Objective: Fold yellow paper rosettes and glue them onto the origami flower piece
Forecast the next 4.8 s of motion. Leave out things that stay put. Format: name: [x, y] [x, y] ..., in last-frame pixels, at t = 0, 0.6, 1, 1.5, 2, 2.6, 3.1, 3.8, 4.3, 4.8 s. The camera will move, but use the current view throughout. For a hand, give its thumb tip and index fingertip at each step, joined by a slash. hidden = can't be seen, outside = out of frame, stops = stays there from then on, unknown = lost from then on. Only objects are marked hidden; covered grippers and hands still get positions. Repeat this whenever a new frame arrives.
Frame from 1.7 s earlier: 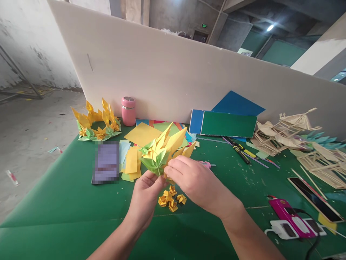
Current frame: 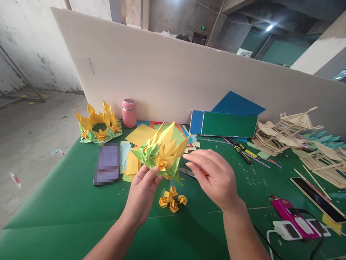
pink hot glue gun: [205, 167] [204, 168] [209, 163] [205, 171] [195, 176] [198, 175] [197, 183] [208, 167] [211, 171] [211, 171]
yellow paper rosette: [161, 165] [147, 156] [147, 149] [140, 150] stops
left hand: [158, 165]/[159, 164] [170, 173]/[153, 152] [158, 163]/[155, 163] [157, 161]/[153, 151] [157, 162]/[156, 170] [155, 161]/[158, 160] [155, 161]/[157, 161] [151, 160]/[154, 158] stops
right hand: [190, 162]/[182, 159] [207, 172]/[210, 171] [208, 171]/[208, 171] [196, 178]/[193, 175] [187, 181]/[189, 182] [192, 179]/[194, 182] [198, 181]/[194, 177] [207, 170]/[211, 175] [185, 184]/[182, 189] [178, 190]/[175, 196]

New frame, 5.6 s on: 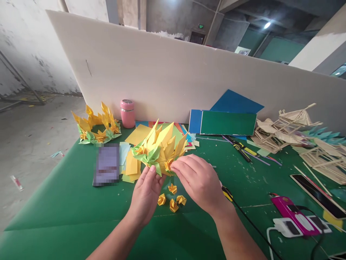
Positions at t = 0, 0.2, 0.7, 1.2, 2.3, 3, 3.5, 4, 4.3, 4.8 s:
yellow paper rosette: [169, 165] [166, 166] [165, 169] [163, 169] [162, 168] [160, 168] stops
left hand: [156, 164]/[156, 165] [157, 166]/[157, 170] [166, 170]/[163, 164] [167, 170]/[166, 165] [167, 172]/[161, 173] [166, 170]/[162, 171] [165, 169]/[160, 174] [165, 170]/[160, 174] [165, 169]/[159, 175] [165, 169]/[158, 177]
right hand: [177, 165]/[170, 169] [175, 166]/[169, 169] [175, 167]/[168, 172] [172, 169]/[169, 174] [172, 168]/[164, 172] [169, 168]/[162, 172] stops

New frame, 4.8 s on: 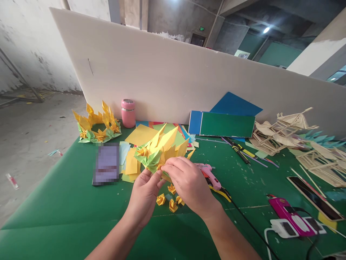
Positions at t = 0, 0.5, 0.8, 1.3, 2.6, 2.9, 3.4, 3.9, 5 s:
yellow and green origami crown: [162, 150] [161, 150] [161, 150] [162, 150] [149, 149] [148, 150] [166, 153] [162, 151] [164, 151]
pink hot glue gun: [209, 173] [209, 173] [209, 173] [209, 173] [204, 169] [206, 166] [222, 160] [197, 174] [198, 172]
left hand: [166, 169]/[158, 176] [166, 169]/[158, 177] [165, 169]/[159, 177] [165, 169]/[160, 175] [166, 168]/[155, 154] [165, 167]/[159, 155] [164, 166]/[160, 157] [170, 171]/[161, 158] [169, 171]/[160, 154]
right hand: [169, 168]/[162, 171] [169, 167]/[161, 170] [169, 167]/[161, 170] [169, 167]/[161, 170] [207, 172]/[207, 175] [209, 171]/[207, 174] [219, 171]/[210, 171] [199, 185]/[191, 178] [199, 181]/[189, 174]

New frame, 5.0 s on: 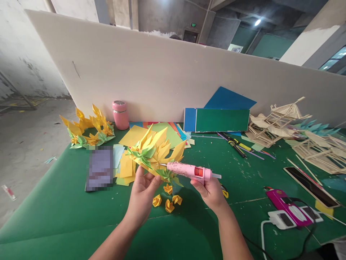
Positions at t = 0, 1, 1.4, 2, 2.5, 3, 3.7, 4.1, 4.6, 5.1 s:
yellow and green origami crown: [156, 152] [146, 149] [148, 150] [149, 151] [151, 152] [155, 154] stops
pink hot glue gun: [191, 171] [201, 162] [197, 166] [202, 171] stops
yellow paper rosette: [168, 189] [168, 189] [168, 189] [168, 189] [174, 190] [176, 170] [165, 173] [161, 172] [160, 173] [157, 170]
left hand: [162, 173]/[153, 155] [152, 167]/[138, 152] [156, 169]/[143, 158] [156, 170]/[144, 159] [158, 171]/[147, 158] [164, 176]/[154, 162] [169, 181]/[162, 168] [166, 178]/[163, 167] [165, 176]/[163, 166] [161, 172]/[159, 164]
right hand: [193, 181]/[184, 174] [204, 164]/[204, 169] [200, 167]/[201, 169] [171, 185]/[168, 188] [179, 189]/[178, 194] [184, 170]/[180, 177] [171, 170]/[169, 177] [169, 173]/[168, 180] [166, 173]/[167, 181] [163, 171]/[161, 174]

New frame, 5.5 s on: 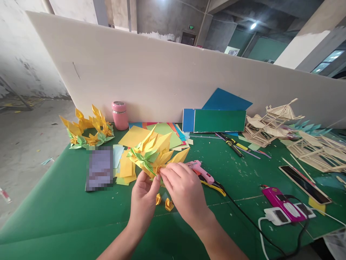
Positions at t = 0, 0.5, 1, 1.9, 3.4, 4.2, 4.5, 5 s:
yellow and green origami crown: [155, 154] [155, 154] [156, 154] [156, 154] [155, 152] [159, 153] [160, 152] [164, 155]
pink hot glue gun: [199, 169] [199, 169] [199, 169] [199, 169] [214, 154] [196, 171] [195, 170] [199, 168]
left hand: [162, 173]/[159, 166] [162, 174]/[159, 165] [163, 174]/[160, 165] [163, 172]/[160, 166] [155, 166]/[156, 160] [161, 171]/[160, 171] [160, 171]/[159, 169] [167, 167]/[164, 162]
right hand: [166, 170]/[161, 176] [164, 170]/[161, 179] [164, 171]/[163, 180] [163, 170]/[161, 178] [210, 162]/[204, 160] [197, 182]/[191, 182] [195, 178]/[189, 181] [199, 177]/[195, 183]

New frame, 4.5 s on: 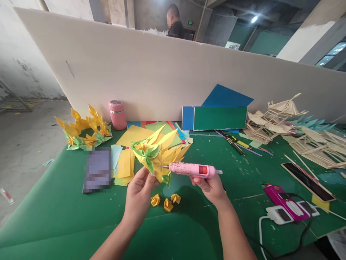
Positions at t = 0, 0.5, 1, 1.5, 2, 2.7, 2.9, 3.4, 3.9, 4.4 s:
yellow and green origami crown: [157, 152] [161, 155] [163, 157] [154, 146] [153, 146] [153, 146] [154, 147] [156, 149] [162, 151] [165, 154]
pink hot glue gun: [194, 170] [197, 169] [199, 166] [211, 152] [196, 161] stops
yellow paper rosette: [155, 201] [155, 201] [155, 201] [155, 201] [155, 201] [155, 202] [155, 202] [153, 217] [174, 171] [168, 169]
left hand: [158, 172]/[157, 169] [164, 168]/[162, 163] [164, 163]/[161, 160] [145, 150]/[142, 150] [149, 156]/[147, 152] [148, 158]/[146, 158] [150, 158]/[149, 158] [154, 163]/[152, 158] [166, 171]/[161, 163] [171, 177]/[164, 166]
right hand: [194, 178]/[188, 181] [197, 177]/[194, 183] [200, 174]/[196, 181] [213, 154]/[209, 154] [200, 161]/[200, 168] [155, 197]/[155, 200] [155, 197]/[154, 201] [154, 209]/[156, 218] [181, 169]/[177, 171] [174, 171]/[170, 172]

